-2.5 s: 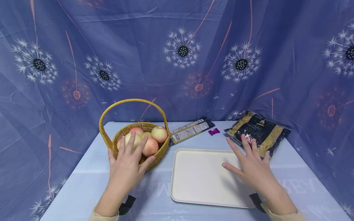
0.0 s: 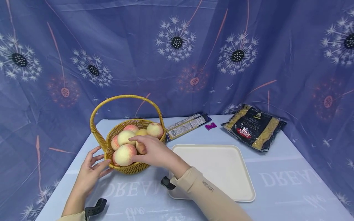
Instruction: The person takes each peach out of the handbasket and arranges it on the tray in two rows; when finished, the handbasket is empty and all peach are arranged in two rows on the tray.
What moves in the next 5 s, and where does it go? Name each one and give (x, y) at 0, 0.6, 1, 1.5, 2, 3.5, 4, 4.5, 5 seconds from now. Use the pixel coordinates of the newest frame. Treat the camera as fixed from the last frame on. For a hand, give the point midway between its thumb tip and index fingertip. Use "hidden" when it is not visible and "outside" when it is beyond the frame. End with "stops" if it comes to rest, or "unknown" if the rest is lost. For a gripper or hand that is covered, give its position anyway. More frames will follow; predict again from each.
pale yellow peach: (126, 155) (125, 155) (126, 155) (125, 155) (126, 155) (158, 136) (176, 139) (180, 146) (179, 148)
right hand: (129, 150) (123, 154) (122, 154) (122, 155) (122, 155) (156, 135) (176, 139) (180, 146) (180, 148)

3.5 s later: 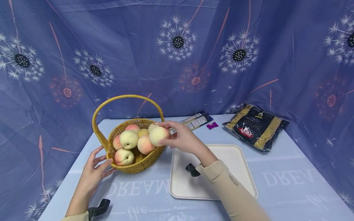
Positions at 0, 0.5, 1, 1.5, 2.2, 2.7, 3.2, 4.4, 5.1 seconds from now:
pale yellow peach: (159, 136) (178, 139) (182, 145) (181, 148) stops
right hand: (158, 135) (177, 138) (182, 145) (182, 147) (181, 146) (182, 146) (182, 144) (139, 131) (122, 135)

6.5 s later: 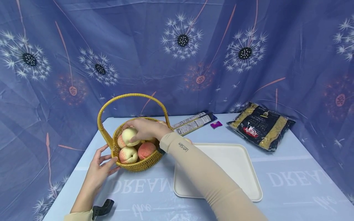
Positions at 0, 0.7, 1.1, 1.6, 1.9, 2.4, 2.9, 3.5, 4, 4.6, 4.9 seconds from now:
pale yellow peach: (131, 136) (133, 131) (142, 126) (163, 124) (177, 127) (194, 132) (205, 139) (203, 145) stops
right hand: (124, 137) (127, 131) (136, 125) (159, 122) (174, 125) (192, 131) (202, 137) (200, 143) (200, 145) (197, 138) (185, 131)

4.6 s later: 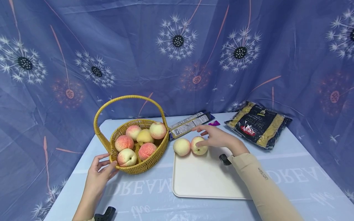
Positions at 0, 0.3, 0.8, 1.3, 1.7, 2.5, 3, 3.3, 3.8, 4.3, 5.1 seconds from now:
yellow peach with pink blush: (158, 130) (158, 130) (158, 130) (156, 130) (156, 132) (155, 134) (154, 136) (154, 136) (154, 137) (158, 131) (195, 129)
right hand: (194, 137) (182, 131) (156, 128) (153, 127) (156, 135) (152, 134) (151, 136) (150, 136) (149, 137) (154, 131) (195, 128)

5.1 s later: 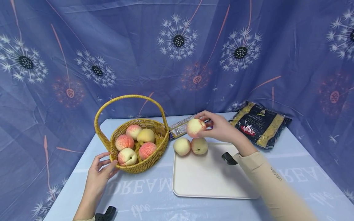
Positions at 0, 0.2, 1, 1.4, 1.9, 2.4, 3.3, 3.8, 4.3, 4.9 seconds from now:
yellow peach with pink blush: (196, 128) (205, 130) (218, 140) (217, 143) (216, 144) stops
right hand: (196, 128) (205, 130) (220, 139) (219, 143) (218, 144) (219, 144) (218, 145) (218, 146) (217, 145) (218, 140)

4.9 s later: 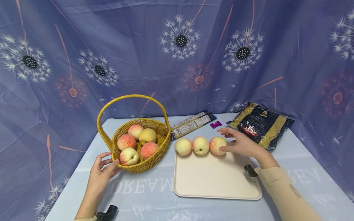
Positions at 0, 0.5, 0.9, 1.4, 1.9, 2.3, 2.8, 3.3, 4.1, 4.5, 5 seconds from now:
pink-red peach: (149, 150) (149, 150) (149, 150) (149, 150) (149, 150) (149, 150) (148, 150) (147, 149) (150, 139) (160, 133) (185, 127)
right hand: (219, 140) (198, 129) (171, 131) (151, 136) (140, 146) (141, 150) (146, 154) (144, 153) (145, 139) (156, 134) (183, 127)

